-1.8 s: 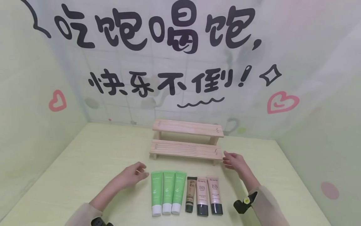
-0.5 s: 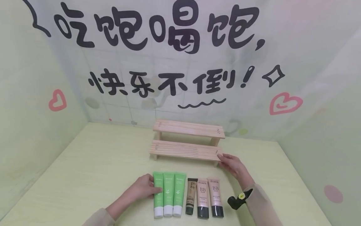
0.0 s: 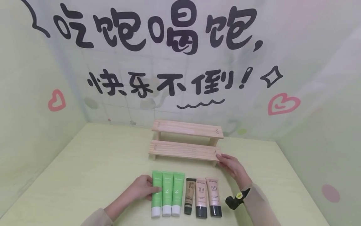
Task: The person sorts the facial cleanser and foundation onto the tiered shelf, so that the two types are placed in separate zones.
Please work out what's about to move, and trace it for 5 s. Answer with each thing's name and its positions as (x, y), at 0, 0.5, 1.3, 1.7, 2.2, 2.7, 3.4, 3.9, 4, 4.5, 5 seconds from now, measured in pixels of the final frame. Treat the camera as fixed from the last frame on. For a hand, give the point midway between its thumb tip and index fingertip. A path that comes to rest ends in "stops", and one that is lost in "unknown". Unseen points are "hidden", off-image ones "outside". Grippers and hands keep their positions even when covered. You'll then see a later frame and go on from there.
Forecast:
green facial cleanser tube: (157, 192) (159, 181) (180, 154) (185, 149) (193, 144) (201, 139) (205, 131) (209, 125) (211, 123) (211, 117) (212, 118)
left hand: (157, 188) (160, 179) (180, 154) (187, 148) (194, 143) (202, 138) (207, 130) (211, 123) (212, 121) (213, 114) (214, 116)

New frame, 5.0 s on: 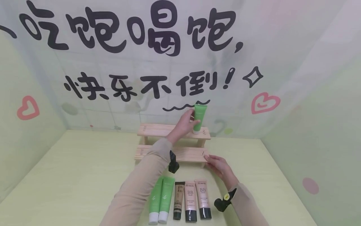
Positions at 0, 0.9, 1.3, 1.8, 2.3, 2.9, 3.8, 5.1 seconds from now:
green facial cleanser tube: (155, 200) (155, 200) (155, 200) (155, 200) (155, 200) (155, 200) (156, 200) (162, 170)
left hand: (200, 117) (198, 120) (193, 126) (180, 141) (166, 164) (154, 183) (158, 201) (163, 170)

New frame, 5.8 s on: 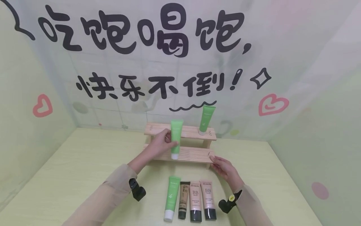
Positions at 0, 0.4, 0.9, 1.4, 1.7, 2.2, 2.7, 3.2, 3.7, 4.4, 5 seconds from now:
green facial cleanser tube: (176, 139) (179, 127) (183, 119) stops
left hand: (176, 140) (180, 127) (183, 118) (185, 117) (186, 119) (182, 121) (174, 139) (170, 165) (169, 186) (173, 202) (176, 205)

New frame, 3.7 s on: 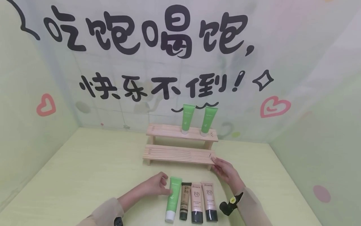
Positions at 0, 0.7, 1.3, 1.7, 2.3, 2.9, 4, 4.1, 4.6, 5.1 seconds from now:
green facial cleanser tube: (173, 199) (175, 199) (176, 199) (173, 190) (168, 170) (167, 148) (163, 116) stops
left hand: (170, 186) (175, 203) (177, 206) (175, 196) (170, 175) (168, 152) (163, 120) stops

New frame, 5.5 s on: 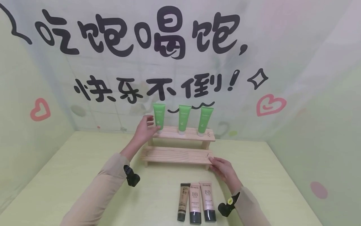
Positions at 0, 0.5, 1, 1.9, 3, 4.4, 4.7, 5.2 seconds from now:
slim brown foundation tube: (183, 202) (183, 202) (183, 202) (186, 200) (188, 186) (197, 153) (199, 148) (200, 146)
left hand: (156, 121) (169, 144) (184, 178) (189, 200) (190, 187) (199, 152) (201, 148) (202, 146)

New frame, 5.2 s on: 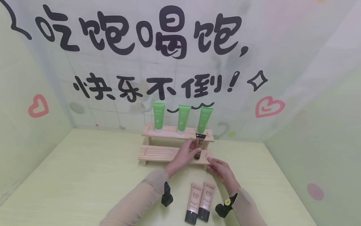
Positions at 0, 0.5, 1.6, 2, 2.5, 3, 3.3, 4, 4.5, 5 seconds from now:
pink BB cream tube with black cap: (194, 203) (194, 203) (194, 203) (194, 203) (194, 203) (194, 203) (194, 204) (195, 205) (191, 188) (185, 163)
left hand: (201, 146) (201, 148) (198, 151) (192, 157) (194, 188) (195, 197) (194, 202) (197, 210) (192, 189) (186, 164)

